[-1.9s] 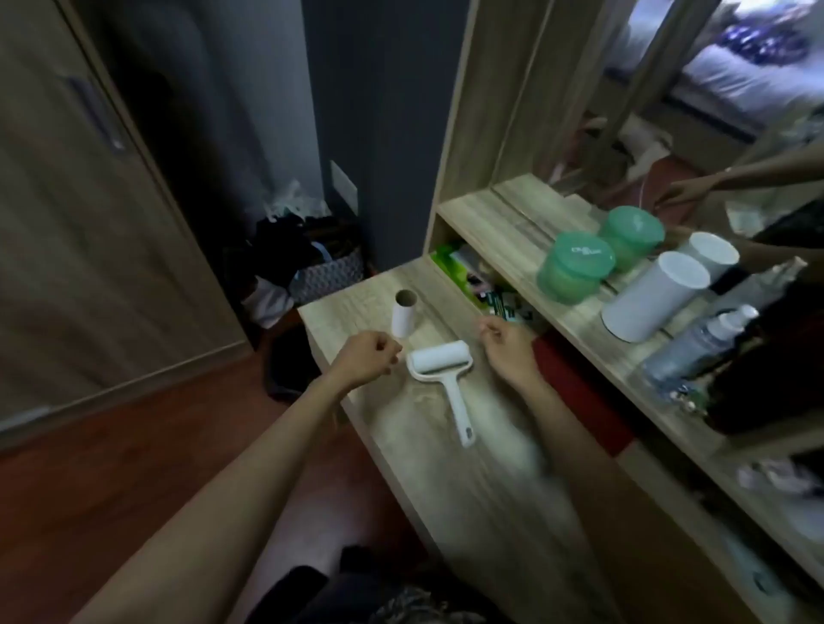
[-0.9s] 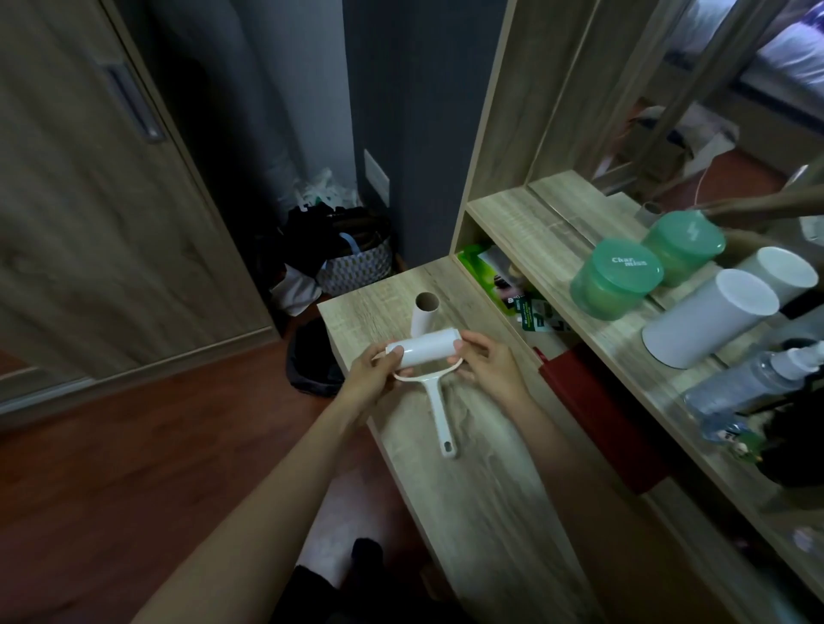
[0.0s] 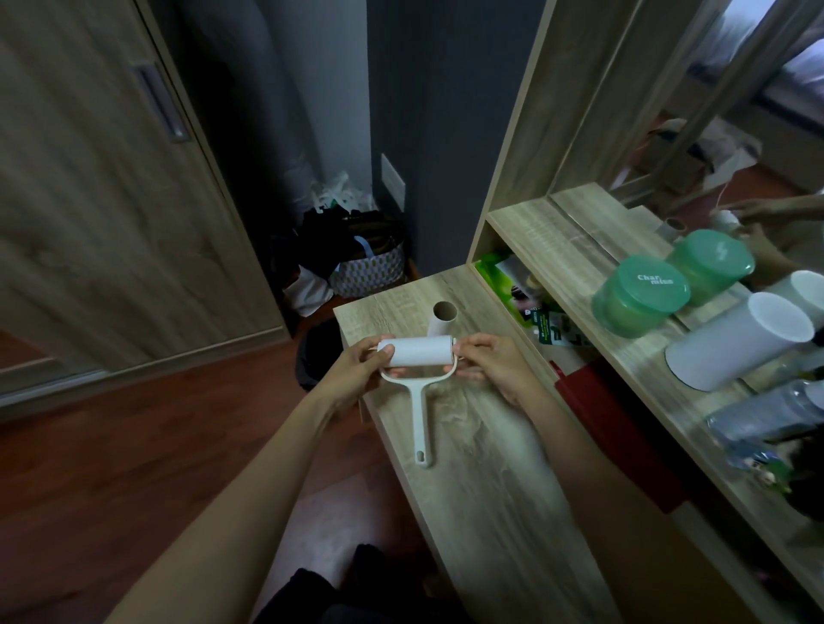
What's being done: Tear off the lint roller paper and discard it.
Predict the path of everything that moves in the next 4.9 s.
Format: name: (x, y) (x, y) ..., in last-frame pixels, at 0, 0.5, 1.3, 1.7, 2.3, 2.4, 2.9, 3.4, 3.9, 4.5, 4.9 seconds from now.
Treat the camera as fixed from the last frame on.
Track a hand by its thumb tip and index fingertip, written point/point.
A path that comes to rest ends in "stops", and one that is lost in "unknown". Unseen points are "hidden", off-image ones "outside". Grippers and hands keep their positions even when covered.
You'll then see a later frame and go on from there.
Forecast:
white lint roller handle: (417, 391) (427, 389) (435, 397) (432, 406) (433, 404) (436, 405) (478, 412) (490, 421) (495, 424) (510, 425) (494, 424)
white lint paper roll: (417, 351) (418, 350) (429, 357) (426, 365) (425, 364) (429, 361) (444, 380) (454, 390) (435, 376) (421, 370) (424, 359)
left hand: (391, 350)/(397, 344) (396, 351)/(393, 345) (414, 360)/(417, 346) (418, 369)/(414, 355) (416, 366)/(407, 357) (422, 364)/(408, 358) (447, 392)/(434, 392) (457, 400)/(451, 401) (436, 389)/(430, 388) (412, 376)/(402, 367) (402, 353)/(400, 347)
right hand: (454, 351)/(452, 349) (454, 343)/(451, 342) (462, 353)/(463, 351) (458, 364)/(462, 357) (451, 368)/(461, 361) (455, 368)/(467, 362) (467, 364)/(470, 355) (483, 372)/(481, 361) (480, 375)/(476, 368) (493, 374)/(496, 366) (453, 373)/(458, 350)

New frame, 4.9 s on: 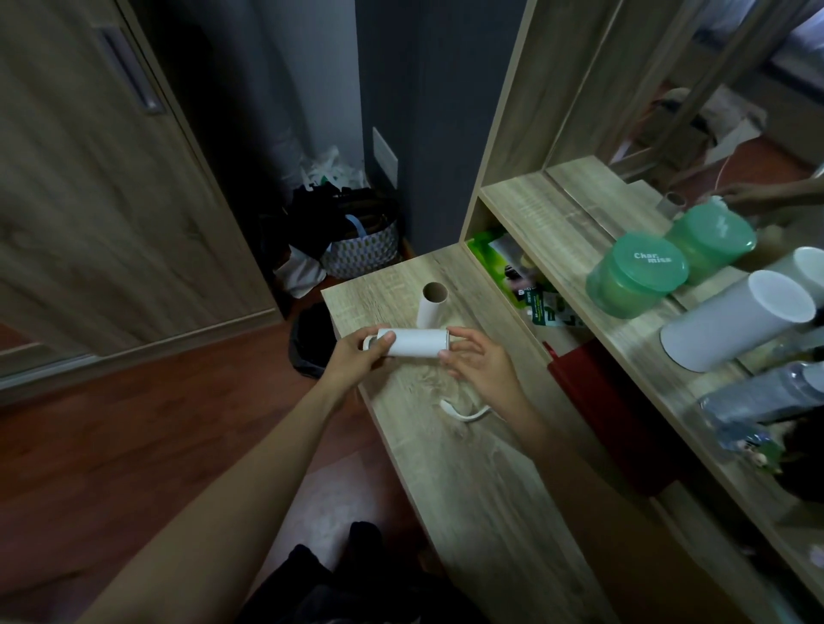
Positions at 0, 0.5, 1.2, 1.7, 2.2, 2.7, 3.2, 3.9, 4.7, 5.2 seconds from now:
white lint paper roll: (413, 342) (429, 337) (452, 341) (435, 334) (415, 339) (378, 339) (359, 337) (294, 302) (318, 357) (338, 350)
white round end cap: (371, 342) (384, 347) (395, 360) stops
white round end cap: hidden hidden hidden hidden (455, 341) (453, 346) (445, 356) stops
left hand: (390, 336)/(389, 330) (384, 339)/(396, 337) (396, 360)/(396, 337) (409, 321)/(410, 308) (400, 334)/(402, 319) (363, 337)/(363, 324) (340, 335)/(341, 323) (250, 281)/(253, 274) (288, 317)/(280, 317) (283, 318)/(283, 314)
right hand: (442, 357)/(449, 333) (453, 351)/(463, 331) (475, 352)/(482, 336) (455, 347)/(463, 327) (445, 353)/(456, 337) (459, 354)/(464, 342) (446, 375)/(449, 365) (334, 278)/(334, 284) (335, 266)/(349, 266) (338, 270)/(348, 270)

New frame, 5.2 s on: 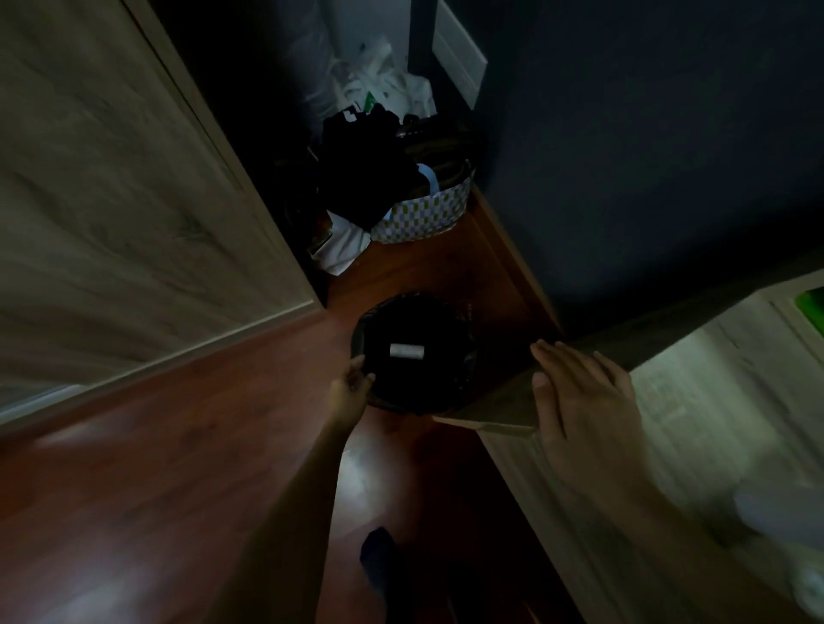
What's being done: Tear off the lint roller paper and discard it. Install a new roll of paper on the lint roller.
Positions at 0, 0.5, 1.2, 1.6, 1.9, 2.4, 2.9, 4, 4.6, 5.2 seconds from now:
white lint paper roll: (783, 512) (783, 512) (783, 512) (807, 513) outside outside (823, 590) (800, 547) (716, 530) (712, 541)
white round end cap: outside outside outside outside (763, 617) (735, 601) (752, 603) (803, 604) outside outside
white round end cap: (810, 589) (810, 589) (810, 589) (810, 589) (810, 589) (810, 589) (810, 589) (810, 589) (810, 589) outside
left hand: (370, 378)/(363, 363) (384, 470)/(404, 449) outside/(737, 606) outside/(741, 588) outside/(732, 574) (769, 614)/(734, 573) (752, 594)/(758, 582) outside/(771, 552) outside/(738, 572) outside/(731, 585)
right hand: (542, 374)/(536, 350) (564, 383)/(540, 362) outside outside outside outside outside outside outside outside

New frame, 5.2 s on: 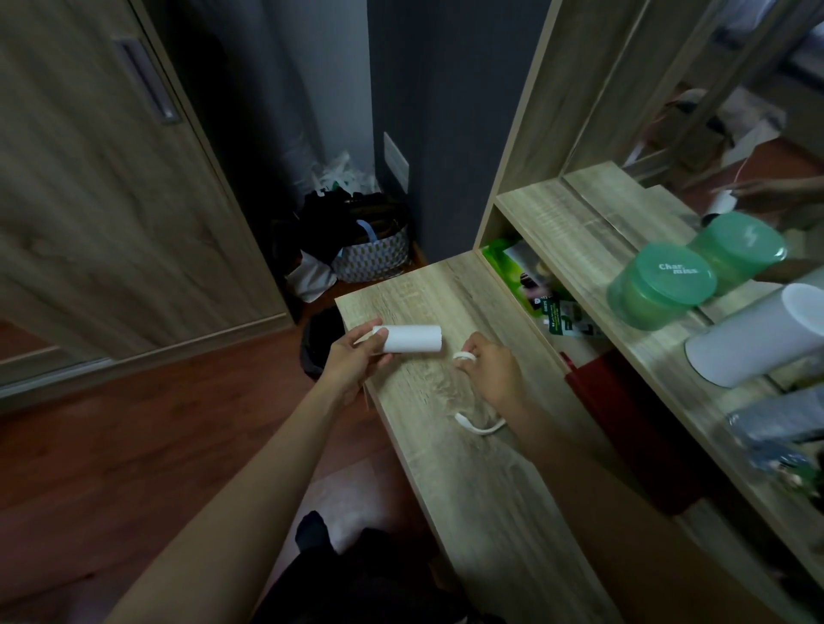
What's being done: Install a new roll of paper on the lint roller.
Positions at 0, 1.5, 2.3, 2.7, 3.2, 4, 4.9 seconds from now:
white lint roller handle: (497, 425) (497, 425) (497, 425) (497, 425) (497, 425) (497, 425) (516, 423)
white lint paper roll: (409, 338) (426, 346) (437, 368) (438, 370) (438, 367) (432, 372) (436, 376)
white round end cap: (463, 356) (457, 339) (451, 338) (452, 338) (454, 338) hidden hidden
left hand: (384, 332)/(384, 325) (407, 346)/(406, 340) (433, 392)/(434, 347) (433, 394)/(435, 349) (433, 394)/(436, 347) (430, 393)/(432, 349) (431, 391)/(429, 331)
right hand: (458, 361)/(464, 358) (457, 334)/(451, 322) (462, 340)/(455, 333) (464, 337)/(459, 339) (467, 338)/(463, 342) (457, 346)/(455, 347) (503, 396)/(511, 394)

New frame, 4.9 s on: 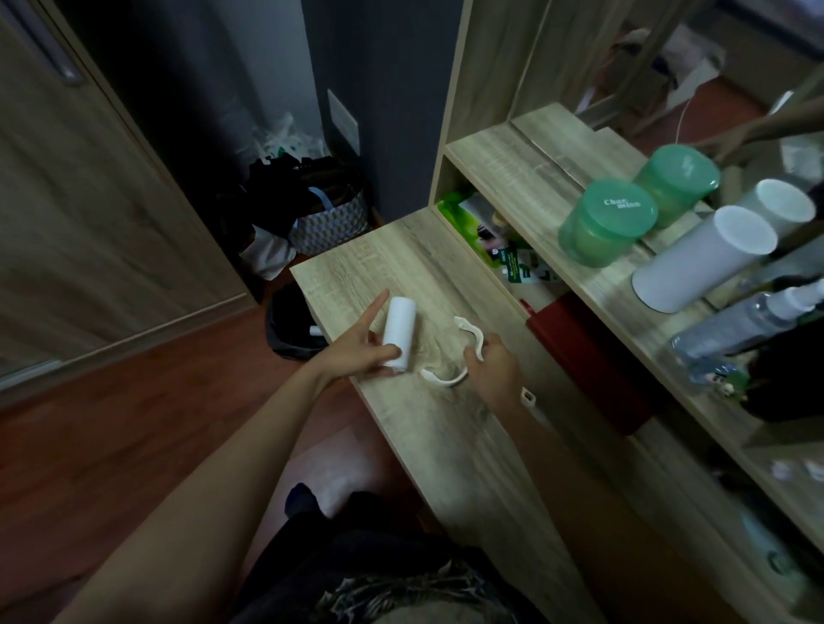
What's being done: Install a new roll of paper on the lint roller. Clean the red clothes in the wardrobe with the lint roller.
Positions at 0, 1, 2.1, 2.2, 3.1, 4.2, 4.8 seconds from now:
white lint roller handle: (474, 364) (424, 335) (420, 338) (418, 336) (415, 323) (164, 252) outside
white lint paper roll: (399, 333) (401, 318) (396, 322) (395, 321) (394, 311) (332, 241) (63, 38)
left hand: (396, 349)/(388, 290) (406, 330)/(390, 292) (413, 334)/(391, 292) (410, 334)/(390, 290) (395, 332)/(392, 291) (276, 239)/(282, 240) outside
right hand: (468, 347)/(475, 344) (439, 303)/(438, 299) (435, 294)/(434, 316) (434, 295)/(431, 317) (425, 300)/(425, 340) (364, 269)/(347, 320) (78, 106)/(115, 144)

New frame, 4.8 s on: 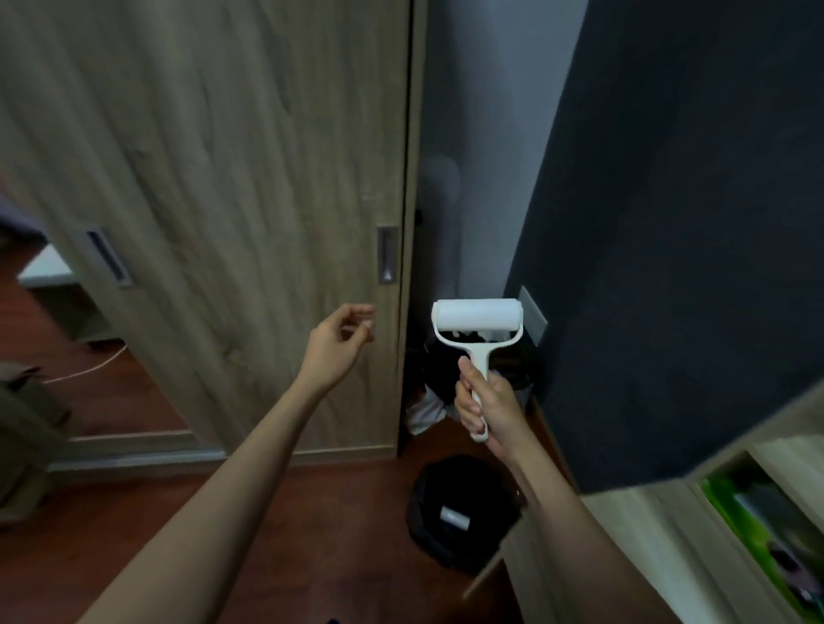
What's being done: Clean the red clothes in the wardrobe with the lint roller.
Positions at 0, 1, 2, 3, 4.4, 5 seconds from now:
white lint roller handle: (479, 356) (436, 240) (290, 217) (169, 193) outside (33, 158)
white lint paper roll: (476, 315) (437, 211) (288, 187) (168, 161) outside (7, 119)
wooden sliding wardrobe door: (245, 219) (281, 177) (94, 159) outside outside outside
red shirt: hidden hidden hidden (68, 113) (7, 115) (1, 97)
left hand: (368, 325)/(374, 313) (385, 254)/(364, 207) (224, 254)/(190, 206) (100, 255)/(43, 201) outside outside
right hand: (462, 362)/(475, 397) (419, 245)/(429, 268) (273, 221)/(283, 243) (146, 195)/(170, 221) outside (4, 177)/(52, 186)

